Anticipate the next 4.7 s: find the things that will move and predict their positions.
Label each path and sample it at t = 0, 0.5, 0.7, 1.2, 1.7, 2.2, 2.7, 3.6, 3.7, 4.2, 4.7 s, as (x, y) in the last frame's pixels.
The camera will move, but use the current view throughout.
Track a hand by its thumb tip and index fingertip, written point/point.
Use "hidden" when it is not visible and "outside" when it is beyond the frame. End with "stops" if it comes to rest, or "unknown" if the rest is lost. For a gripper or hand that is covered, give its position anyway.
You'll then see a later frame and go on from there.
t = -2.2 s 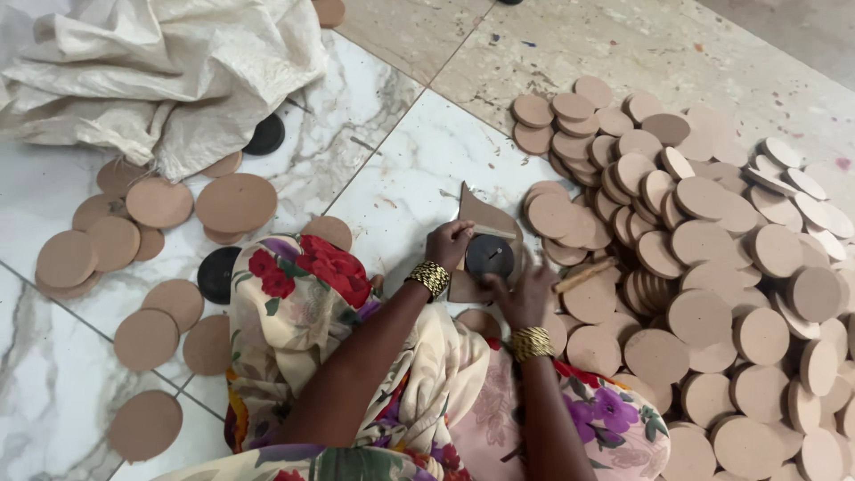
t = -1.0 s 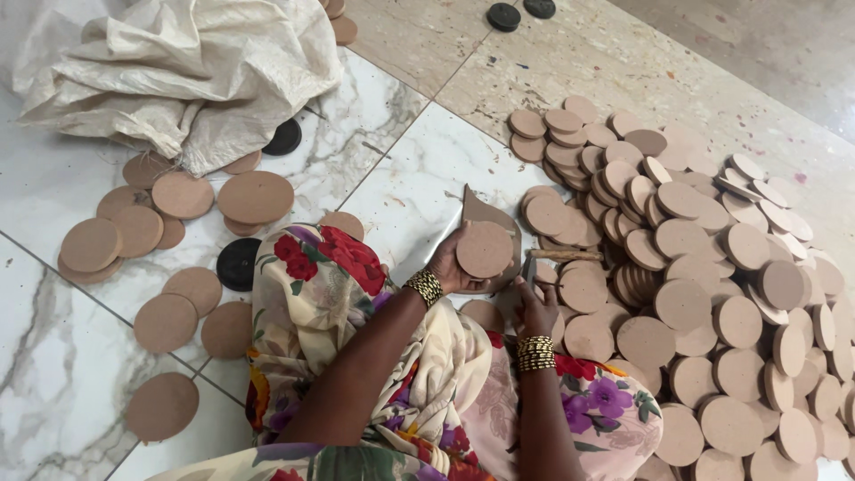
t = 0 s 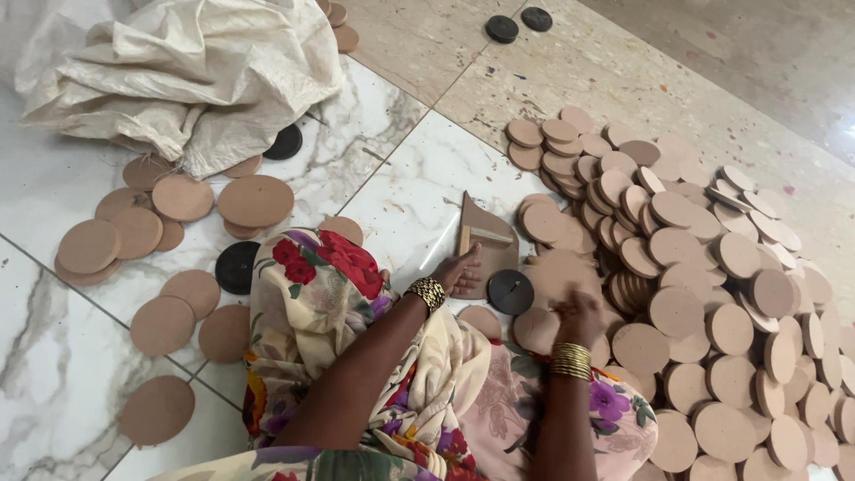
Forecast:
large brown wooden disc: (255, 200) (255, 200) (255, 200) (334, 204) (449, 207) stops
small brown disc with hole: (243, 230) (243, 230) (260, 227) (304, 220) (418, 168) stops
brown wooden disc: (182, 196) (182, 196) (182, 196) (182, 196) (182, 196) (340, 173) (378, 160) (378, 160) (401, 159) (428, 141) (428, 141)
brown wooden disc: (87, 247) (87, 247) (87, 247) (87, 247) (139, 236) (334, 189) (407, 157) stops
brown wooden disc: (144, 172) (144, 172) (144, 172) (144, 172) (144, 172) (144, 172) (144, 172) (144, 172) (144, 172) (178, 184) (318, 191)
brown wooden disc: hidden hidden hidden hidden hidden (264, 175) (280, 195) (352, 184) (386, 194) stops
brown wooden disc: hidden hidden hidden hidden hidden (292, 167) (292, 167) (330, 167) (359, 168) (390, 152) (390, 152)
left hand: (482, 239)/(486, 261) (459, 203)/(463, 204) (365, 183)/(331, 174) (331, 190)/(311, 180) (152, 222)/(96, 230) (367, 203)/(347, 191) (291, 191)/(249, 162) (375, 200)/(353, 162) (403, 211)/(389, 175) (208, 193)/(138, 183) (350, 240)/(314, 188)
right hand: (584, 286)/(582, 286) (558, 300)/(554, 297) (550, 299)/(545, 298) (537, 307)/(534, 306) (541, 314)/(534, 316) (532, 309)/(526, 311) (525, 305)/(520, 304) (529, 316)/(519, 317) (527, 312)/(517, 313) (453, 289)/(450, 283) (376, 288)/(366, 265)

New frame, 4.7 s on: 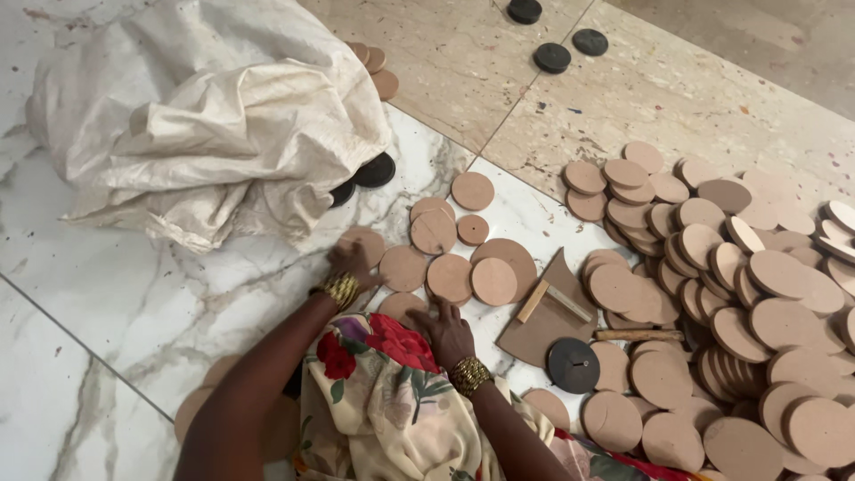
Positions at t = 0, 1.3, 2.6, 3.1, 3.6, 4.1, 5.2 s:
white woven sack: (216, 123) (216, 123) (216, 145) (209, 150) (196, 144) (204, 172) (216, 157)
brown wooden disc: (361, 247) (397, 214) stops
brown wooden disc: (402, 311) hidden (481, 291) (481, 292) (489, 308) (480, 312) (480, 312)
left hand: (392, 280)/(355, 227) (421, 231)/(401, 244) (326, 167)/(321, 164) (342, 142)/(340, 135) (261, 149)/(261, 140) (417, 160)/(412, 144) (341, 150)/(323, 141)
right hand: (421, 333)/(410, 310) (445, 299)/(444, 278) (458, 313)/(464, 286) (458, 318)/(464, 292) (451, 285)/(460, 265) (428, 277)/(441, 259) (415, 296)/(437, 270)

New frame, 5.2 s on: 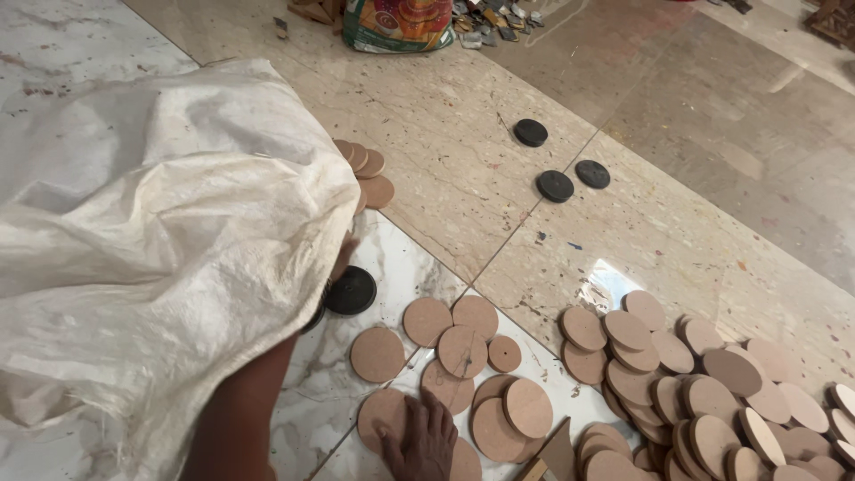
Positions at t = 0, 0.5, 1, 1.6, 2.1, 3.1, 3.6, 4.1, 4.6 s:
white woven sack: (174, 254) (186, 248) (200, 247) stops
small brown disc with hole: (504, 353) (504, 353) (504, 353) (504, 353) (504, 353) (504, 353) (504, 353) (514, 346) (405, 410)
brown wooden disc: (528, 408) (528, 408) (528, 408) (528, 408) (528, 408) (528, 408) (515, 389) (505, 382) (495, 375)
brown wooden disc: (448, 385) (448, 385) (448, 385) (484, 425) (516, 460) (503, 455) stops
brown wooden disc: (461, 462) (461, 462) (461, 462) (461, 462) (461, 462) outside outside stops
brown wooden disc: hidden hidden (359, 274) (388, 302) (416, 328) stops
brown wooden disc: hidden hidden hidden (408, 314) (429, 382) (431, 385) (424, 375) stops
plain black disc: (350, 290) (350, 290) (356, 321) (363, 361) (380, 374) stops
left hand: (326, 240)/(307, 227) (336, 226)/(315, 214) (405, 311)/(394, 288) (431, 326)/(416, 289) (472, 394)/(465, 344) (477, 376)/(457, 348) (475, 372)/(459, 349) (480, 428)/(467, 393) (464, 416)/(452, 387)
right hand: (381, 430)/(411, 398) (383, 327)/(397, 282) (394, 344)/(404, 309) (419, 339)/(432, 319) (486, 468)/(496, 448) (456, 442)/(482, 410) (521, 368)/(537, 369) (489, 342)/(506, 317) (324, 424)/(327, 383)

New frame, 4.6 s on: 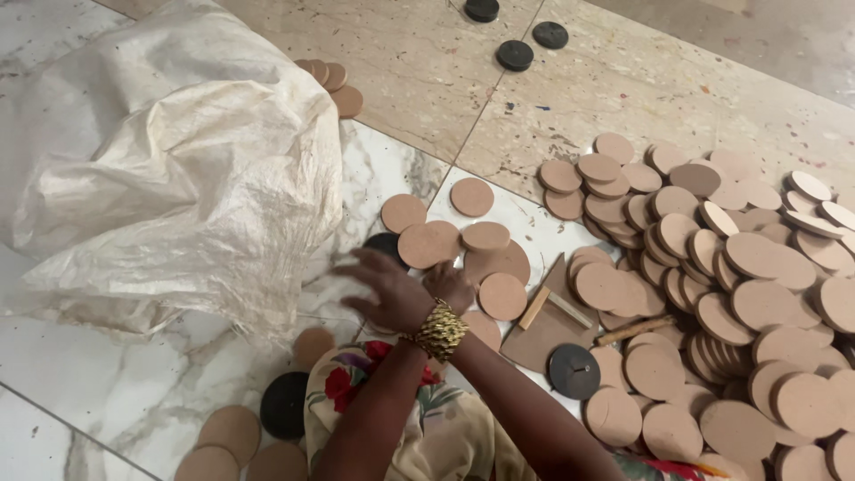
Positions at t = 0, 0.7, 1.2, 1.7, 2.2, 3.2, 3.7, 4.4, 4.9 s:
black disc with centre nail: (573, 370) (573, 370) (573, 370) (573, 370) (557, 357) (575, 332) (540, 330) (537, 320) (537, 320)
wooden corner jig board: (548, 322) (548, 322) (548, 322) (544, 320) (531, 311) (533, 296) (535, 303) (537, 297) (539, 305)
small brown disc with hole: (421, 285) (289, 402) (289, 402) (289, 402) hidden hidden hidden hidden hidden
brown wooden disc: (502, 295) (502, 295) (502, 295) (502, 295) (497, 299) (532, 326) (514, 331) hidden hidden
left hand: (472, 288)/(457, 269) (457, 254)/(450, 246) (481, 347)/(486, 283) (453, 318)/(453, 278) (493, 320)/(495, 259) (513, 305)/(513, 280) (509, 305)/(510, 291) (506, 316)/(511, 291) (504, 311)/(509, 296)
right hand: (349, 303)/(342, 271) (440, 334)/(429, 302) (476, 293)/(503, 245) (551, 300)/(565, 280) (527, 372)/(558, 327) (548, 341)/(586, 309) (528, 350)/(555, 309) (531, 340)/(563, 304) (574, 319)/(582, 311)

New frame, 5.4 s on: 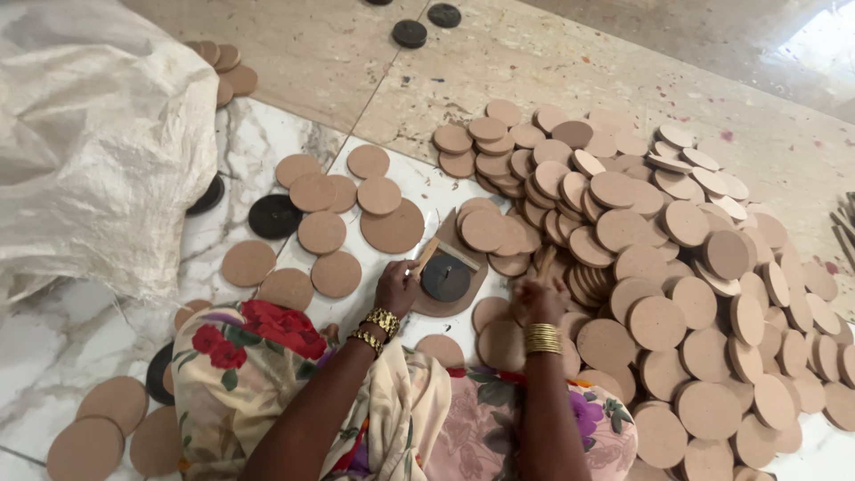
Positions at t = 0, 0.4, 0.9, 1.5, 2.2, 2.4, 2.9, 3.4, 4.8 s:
small wooden-handled hammer: (545, 265) (515, 295) (488, 288) (484, 277) (481, 268) (480, 277) (478, 273) (479, 265) (505, 282)
left hand: (418, 274)/(421, 258) (421, 278)/(426, 262) (431, 286)/(426, 261) (448, 265)/(444, 259) (453, 266)/(447, 258) (452, 265)/(445, 261) (452, 263)/(446, 259) (452, 264)/(446, 259) (415, 259)/(415, 264)
right hand: (535, 269)/(536, 271) (501, 296)/(500, 294) (475, 297)/(476, 296) (484, 286)/(478, 292) (488, 285)/(475, 286) (484, 291)/(481, 291) (484, 294)/(494, 282) (489, 286)/(492, 271) (433, 290)/(456, 259)

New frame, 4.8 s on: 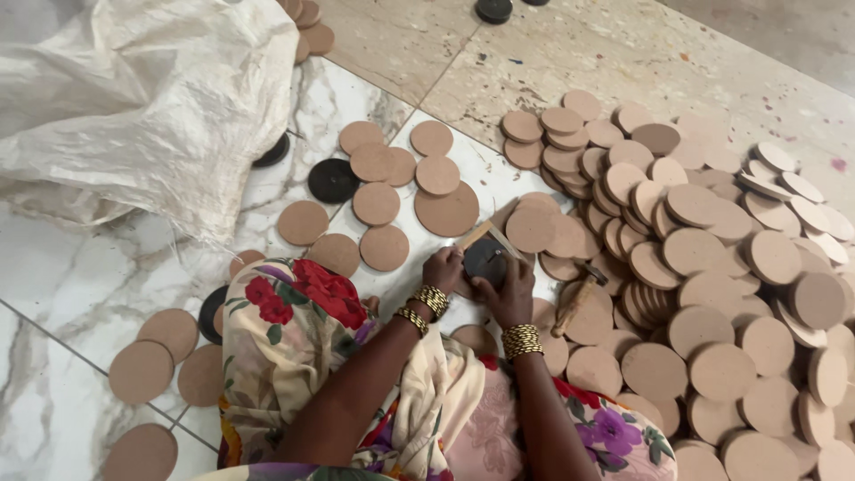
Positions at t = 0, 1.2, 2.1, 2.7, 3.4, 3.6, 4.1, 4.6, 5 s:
black disc with centre nail: (485, 262) (487, 305) (487, 305) (487, 305) (479, 314) (474, 314) (491, 302) (549, 283) (497, 273)
brown wooden disc: (437, 174) (437, 174) (437, 174) (437, 174) (436, 196) (438, 199) (464, 239) (486, 265) (473, 278)
left hand: (463, 245)/(462, 249) (446, 224)/(484, 240) (458, 234)/(463, 240) (443, 218)/(433, 204) (458, 216)/(418, 170) (458, 218)/(419, 184) (480, 260)/(444, 209) (488, 297)/(485, 235) (465, 249)/(461, 234)
right hand: (477, 279)/(506, 252) (516, 276)/(515, 264) (560, 289)/(568, 283) (528, 297)/(535, 292) (481, 309)/(499, 281) (493, 294)/(494, 280) (505, 292)/(504, 288) (575, 283)/(566, 281) (512, 276)/(510, 271)

